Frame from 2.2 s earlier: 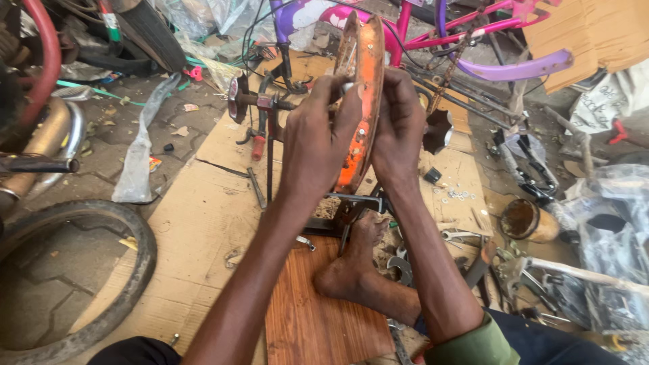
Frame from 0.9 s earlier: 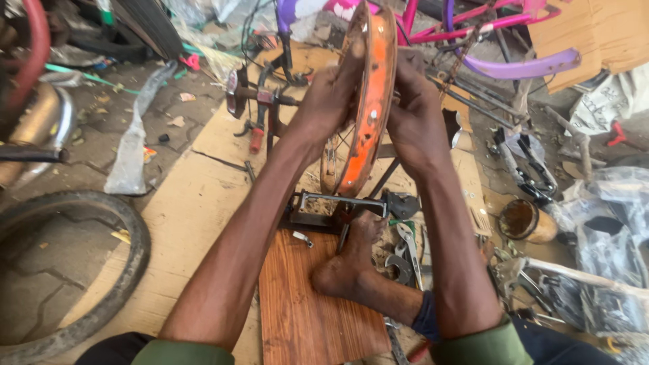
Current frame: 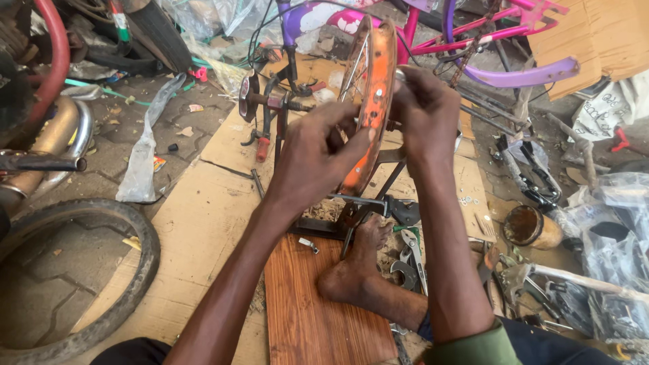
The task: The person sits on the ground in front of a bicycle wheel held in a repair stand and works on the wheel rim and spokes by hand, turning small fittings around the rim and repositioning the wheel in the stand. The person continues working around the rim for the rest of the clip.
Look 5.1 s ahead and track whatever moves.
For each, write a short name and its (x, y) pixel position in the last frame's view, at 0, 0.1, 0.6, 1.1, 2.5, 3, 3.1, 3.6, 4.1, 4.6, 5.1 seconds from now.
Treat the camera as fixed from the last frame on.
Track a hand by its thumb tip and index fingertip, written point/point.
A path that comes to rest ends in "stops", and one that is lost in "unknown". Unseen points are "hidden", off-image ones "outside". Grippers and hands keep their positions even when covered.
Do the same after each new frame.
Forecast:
orange spoked bicycle wheel: (369, 106) (373, 106) (365, 111) (366, 111) (365, 115) (371, 112) (370, 111) (371, 112) (371, 109) (369, 108) (362, 130)
round silver spoke wrench: (399, 79) (408, 85) (383, 105) hidden (357, 100) (361, 101) (361, 101) (362, 99) (362, 98) hidden hidden
left hand: (368, 134)/(362, 112) (369, 115)/(364, 90) (367, 78)/(369, 68) (370, 82)/(359, 60) (321, 77)/(359, 103) (353, 79)/(377, 110) (360, 85)/(383, 87) (348, 79)/(373, 100) (324, 66)/(361, 102) (366, 78)/(365, 76) (311, 112)/(345, 98)
right hand: (395, 84)/(391, 72) (405, 91)/(403, 68) (386, 118)/(390, 102) (373, 95)/(366, 76) (344, 112)/(366, 83) (364, 124)/(358, 89) (362, 122)/(358, 87) (368, 111)/(374, 90) (349, 105)/(365, 83) (380, 117)/(385, 110) (443, 85)/(445, 87)

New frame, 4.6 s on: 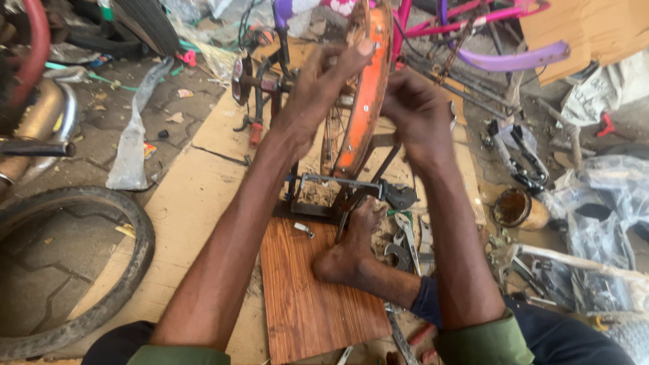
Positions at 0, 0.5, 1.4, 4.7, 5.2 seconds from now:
orange spoked bicycle wheel: (363, 91) (357, 113) (362, 113) (361, 120) (348, 110)
metal wheel truing stand: (324, 201) (324, 201) (324, 201) (320, 213) (321, 212)
left hand: (360, 60)/(359, 59) (306, 93)/(339, 81) (339, 60)/(353, 94) (231, 82)/(229, 94) unknown
right hand: (374, 100)/(379, 93) (437, 68)/(439, 71) (443, 69)/(444, 71) (419, 83)/(419, 102) (423, 69)/(421, 63)

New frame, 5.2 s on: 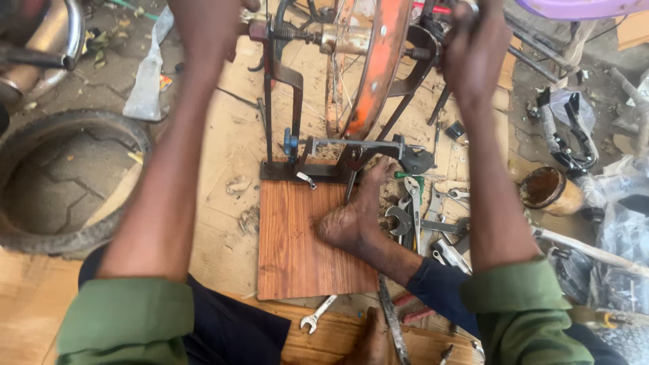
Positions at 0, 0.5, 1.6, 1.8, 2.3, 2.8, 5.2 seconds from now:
orange spoked bicycle wheel: (370, 56) (371, 63) (364, 54) (344, 60) (364, 65) (386, 53) (362, 69)
right hand: (463, 10)/(463, 3) (456, 28)/(446, 41) (457, 24)/(468, 26) (449, 29)/(457, 28) (454, 31)/(460, 33) (465, 23)/(472, 30) (454, 35)/(448, 64)

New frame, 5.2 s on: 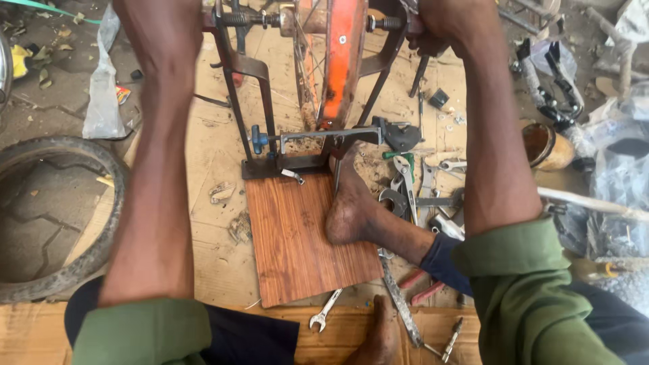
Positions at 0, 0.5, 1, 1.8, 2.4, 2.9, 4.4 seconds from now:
orange spoked bicycle wheel: (333, 49) (329, 43) (332, 42) (337, 40) (336, 37) (336, 49) (336, 33)
left hand: outside/(172, 2) outside unknown
right hand: outside/(422, 30) outside/(425, 4) outside outside outside outside outside

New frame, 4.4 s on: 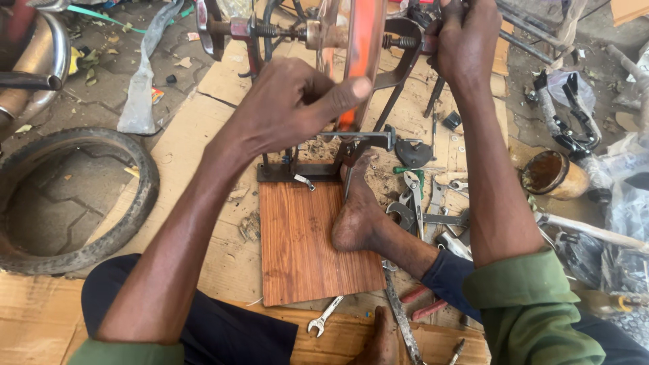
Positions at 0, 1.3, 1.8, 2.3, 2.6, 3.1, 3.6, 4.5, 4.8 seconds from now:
orange spoked bicycle wheel: (356, 49) (355, 25) (354, 30) (353, 29) (353, 27) (356, 27) (364, 30) (368, 30) (372, 27)
round silver spoke wrench: hidden (457, 5) (409, 80) (397, 71) (380, 51) (343, 18) (351, 6) (355, 11) (360, 7)
left hand: (357, 98)/(316, 122) (361, 29)/(357, 27) (354, 90)/(357, 42) (348, 73)/(344, 17) (356, 44)/outside (363, 25)/outside (371, 19)/(343, 14) (347, 8)/(361, 7) outside/(371, 13)
right hand: outside/(442, 4) (454, 5)/(460, 12) (389, 100)/(413, 57) (381, 95)/(402, 46) (367, 74)/(379, 23) (363, 52)/(356, 21) (371, 34)/(377, 3) (359, 28)/(372, 3) (360, 33)/outside

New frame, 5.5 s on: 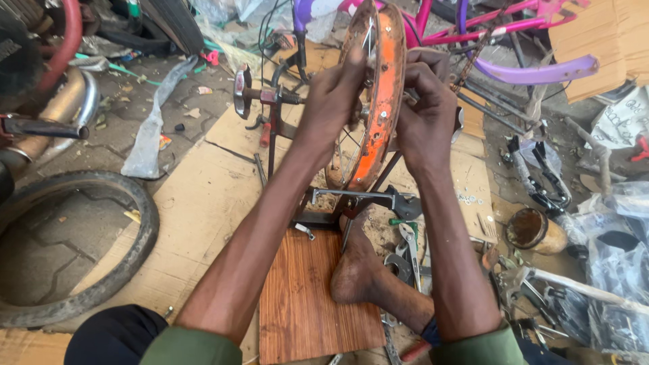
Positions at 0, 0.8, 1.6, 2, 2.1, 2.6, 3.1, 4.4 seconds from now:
round silver spoke wrench: (365, 89) (414, 78) (383, 83) (368, 86) (364, 87) hidden hidden hidden
left hand: (359, 49)/(367, 92) (387, 96)/(379, 54) (382, 75)/(383, 56) (368, 74)/(376, 63) (355, 72)/(374, 79) (359, 66)/(369, 108) (351, 65)/(374, 95) (375, 75)/(365, 71)
right hand: (374, 89)/(383, 82) (396, 92)/(409, 84) (370, 101)/(370, 72) (374, 103)/(381, 88) (373, 100)/(377, 89) (363, 109)/(361, 81) (368, 104)/(378, 85) (382, 99)/(392, 76)

